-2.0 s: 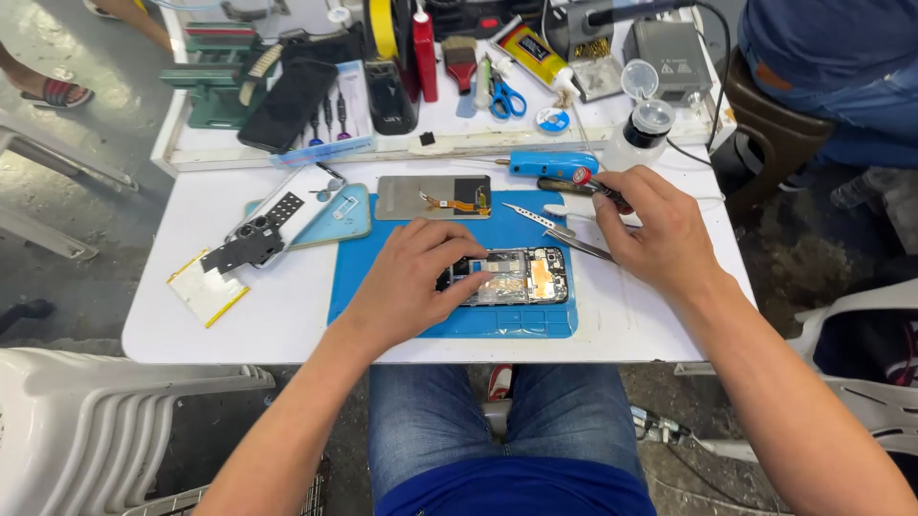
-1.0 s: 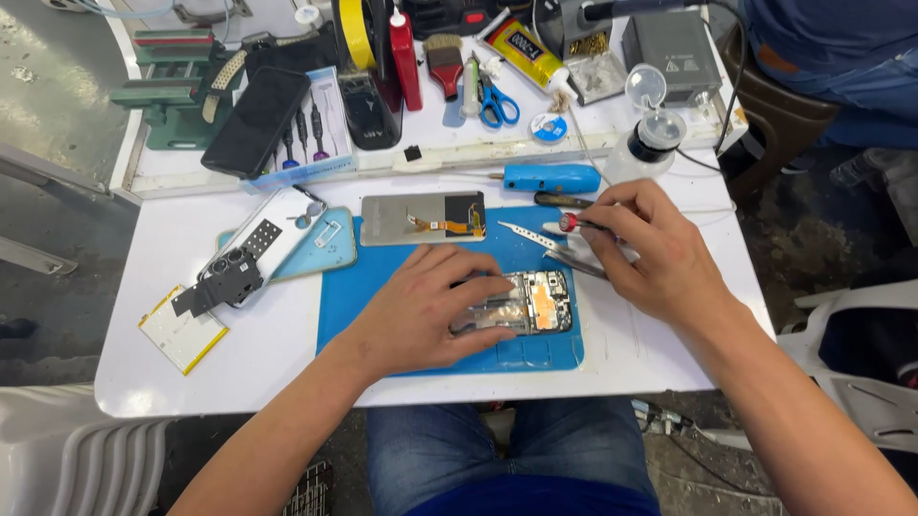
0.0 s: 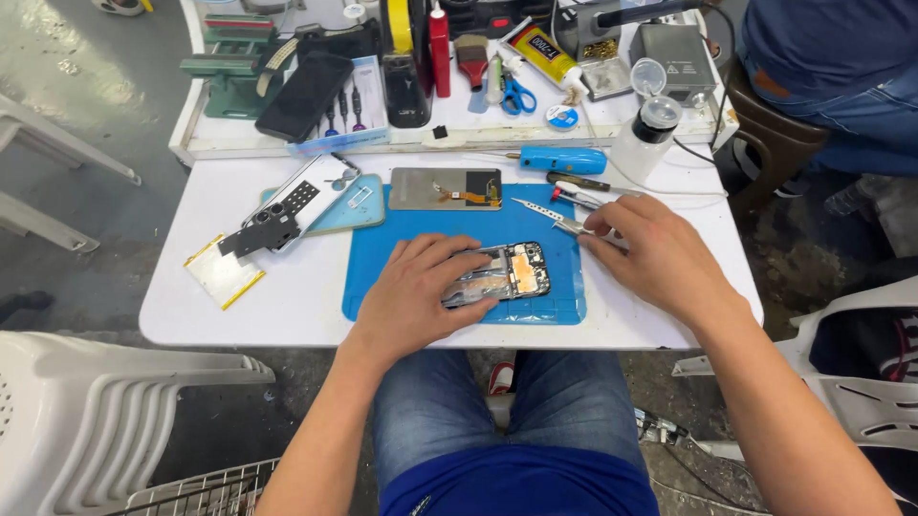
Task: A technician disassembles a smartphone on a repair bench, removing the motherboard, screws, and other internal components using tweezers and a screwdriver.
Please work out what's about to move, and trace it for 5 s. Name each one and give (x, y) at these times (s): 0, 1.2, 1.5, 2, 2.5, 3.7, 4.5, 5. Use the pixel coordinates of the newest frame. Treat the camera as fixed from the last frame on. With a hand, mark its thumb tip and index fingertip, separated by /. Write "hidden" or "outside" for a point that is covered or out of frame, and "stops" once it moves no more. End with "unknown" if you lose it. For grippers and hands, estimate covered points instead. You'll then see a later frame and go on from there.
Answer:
metal tweezers: (588, 234) (541, 269) (539, 271) (537, 269) (534, 274) (554, 261) (556, 277) (553, 276)
left hand: (491, 301)/(490, 262) (482, 300)/(485, 259) (482, 301)/(486, 269) (484, 302)/(498, 283) (484, 304)/(502, 288) (485, 302)/(503, 286) (483, 298)/(505, 279) (475, 298)/(511, 290)
right hand: (590, 242)/(589, 229) (549, 270)/(536, 262) (545, 273)/(534, 264) (543, 271)/(532, 264) (541, 282)/(531, 266) (558, 264)/(552, 254) (565, 271)/(558, 272) (562, 267)/(553, 272)

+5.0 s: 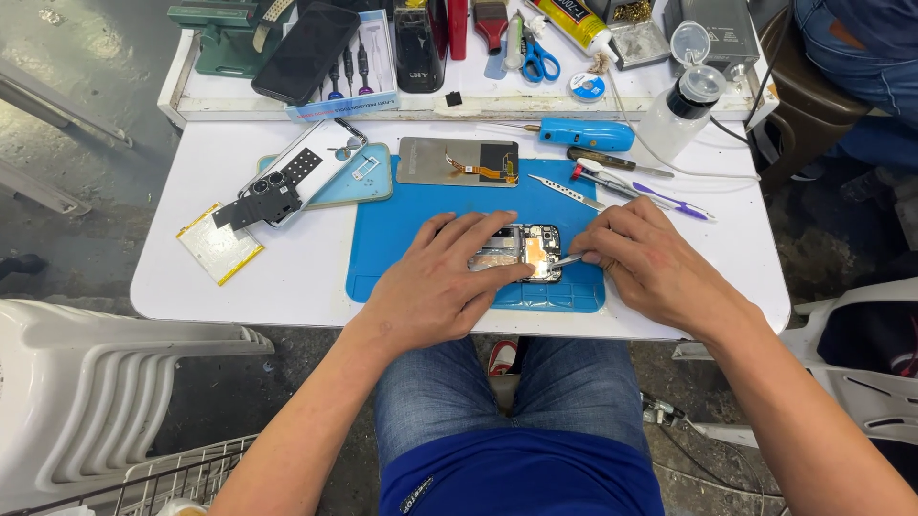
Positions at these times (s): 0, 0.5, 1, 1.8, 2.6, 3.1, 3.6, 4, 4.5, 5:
left hand: (492, 281)/(530, 273) (488, 281)/(529, 273) (487, 281)/(530, 273) (492, 284)/(533, 275) (337, 52)/(320, 5) (333, 56)/outside (528, 284)/(536, 268) (528, 285)/(532, 271) (534, 285)/(535, 270) (536, 288)/(535, 272)
right hand: (586, 251)/(574, 255) (591, 251)/(577, 257) (588, 252)/(577, 252) (586, 265)/(570, 267) (583, 278)/(555, 255) (580, 277)/(557, 255) (580, 277)/(571, 267) stops

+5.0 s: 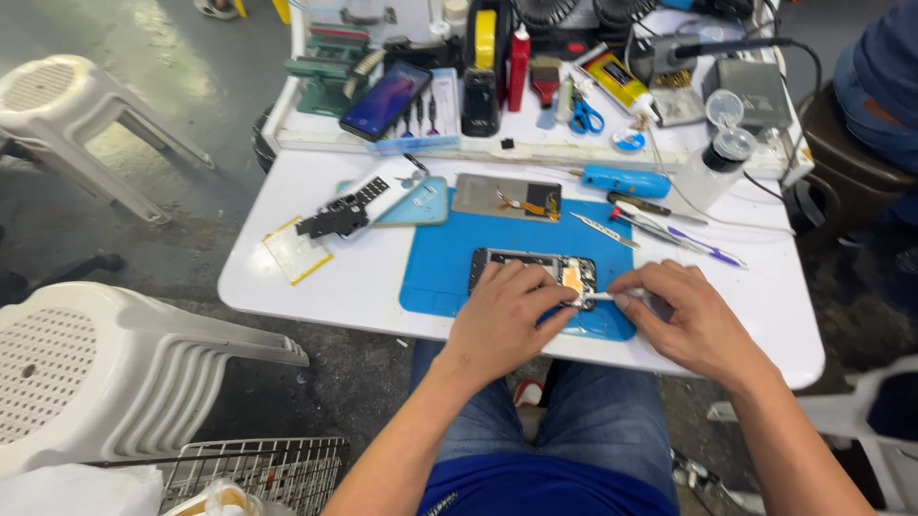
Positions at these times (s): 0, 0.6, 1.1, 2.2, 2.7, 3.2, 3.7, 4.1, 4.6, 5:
metal tweezers: (610, 295) (621, 296) (618, 296) (615, 297) (609, 299) (605, 299) (605, 298) (609, 298) (641, 294) (612, 337)
right hand: (619, 301)/(607, 292) (620, 305)/(615, 291) (622, 308)/(616, 293) (621, 306)/(614, 293) (622, 306)/(617, 295) (620, 305)/(615, 298) (621, 303)/(616, 298) (624, 306)/(620, 296) (640, 298)/(634, 294) (622, 333)/(612, 335)

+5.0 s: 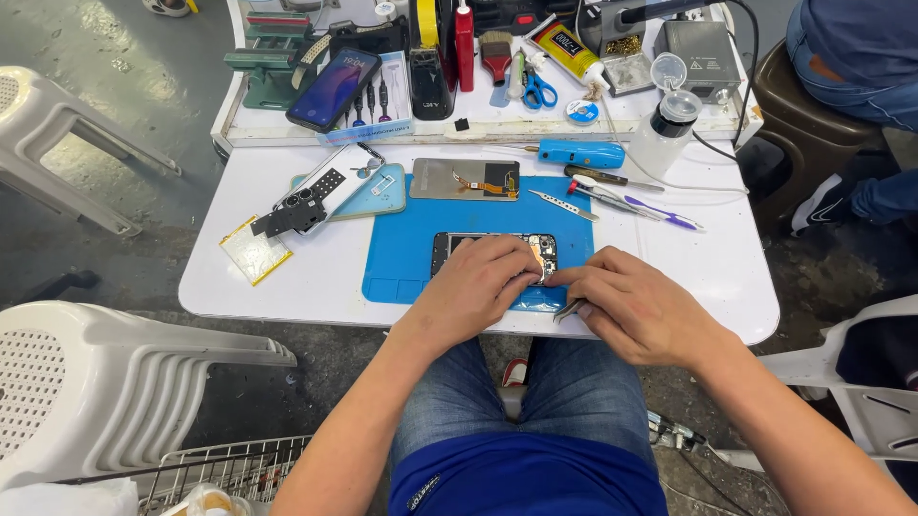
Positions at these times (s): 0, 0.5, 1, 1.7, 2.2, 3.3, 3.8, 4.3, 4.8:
metal tweezers: (569, 310) (568, 310) (554, 320) (529, 324) (515, 326) (585, 267) stops
left hand: (533, 274)/(539, 276) (522, 266)/(529, 269) (492, 279)/(495, 275) (487, 281)/(490, 275) (486, 281)/(489, 275) (532, 280)/(537, 231) (532, 281)/(536, 233) (535, 279)/(537, 228) (536, 280)/(536, 225)
right hand: (578, 305)/(570, 308) (579, 308)/(571, 309) (566, 312)/(559, 314) (544, 314)/(539, 316) (527, 313)/(523, 317) (594, 276)/(588, 258) stops

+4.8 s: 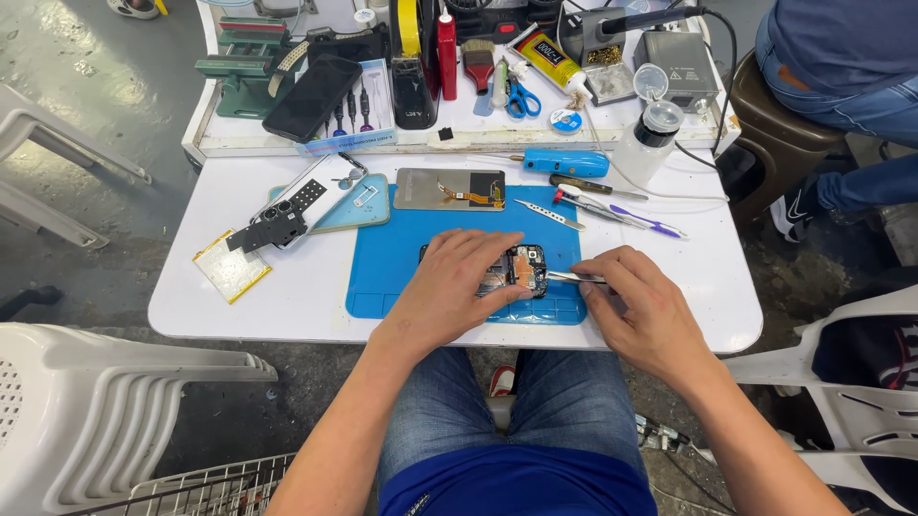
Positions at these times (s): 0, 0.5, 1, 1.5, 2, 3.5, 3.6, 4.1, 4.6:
metal tweezers: (575, 278) (565, 246) (561, 248) (560, 247) (559, 247) (558, 244) (557, 246) (559, 246) (569, 241)
left hand: (525, 293)/(523, 237) (526, 294)/(527, 274) stops
right hand: (585, 288)/(572, 273) (572, 256)/(563, 240) (570, 255)/(558, 241) (570, 254)/(557, 240) (570, 255)/(557, 241) (569, 255)/(557, 240) (569, 253)/(557, 239) (571, 251)/(559, 239) (574, 249)/(563, 234)

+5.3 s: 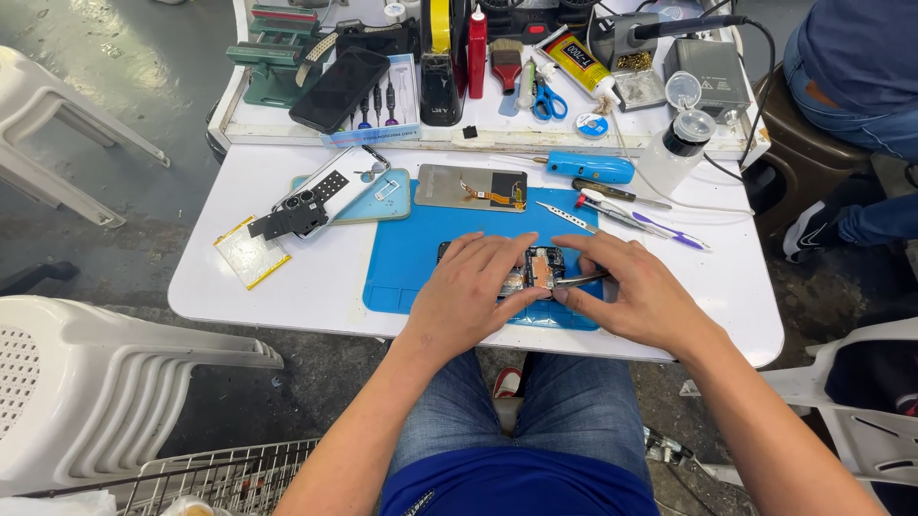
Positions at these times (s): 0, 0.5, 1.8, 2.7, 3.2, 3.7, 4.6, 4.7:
metal tweezers: (579, 280) (591, 288) (650, 303) (543, 293) (518, 280) (394, 278) (630, 479) (649, 494)
opened smartphone frame: (502, 269) (499, 271) (532, 278) (495, 282) (462, 274) (363, 275) (404, 282) (404, 282)
phone motherboard with copper shield: (544, 268) (543, 271) (591, 266) (469, 355) (435, 354) (403, 374) (526, 439) (548, 457)
left hand: (542, 291)/(537, 235) (541, 292)/(536, 239) (588, 306)/(583, 220) (422, 386)/(478, 288) (386, 383)/(452, 306) (355, 419)/(421, 315) (487, 478)/(531, 366) (512, 491)/(552, 378)
right hand: (557, 294)/(553, 244) (566, 292)/(568, 256) (618, 287)/(600, 287) (520, 316)/(510, 248) (491, 303)/(481, 244) (397, 300)/(385, 249) (556, 475)/(587, 385) (570, 491)/(587, 411)

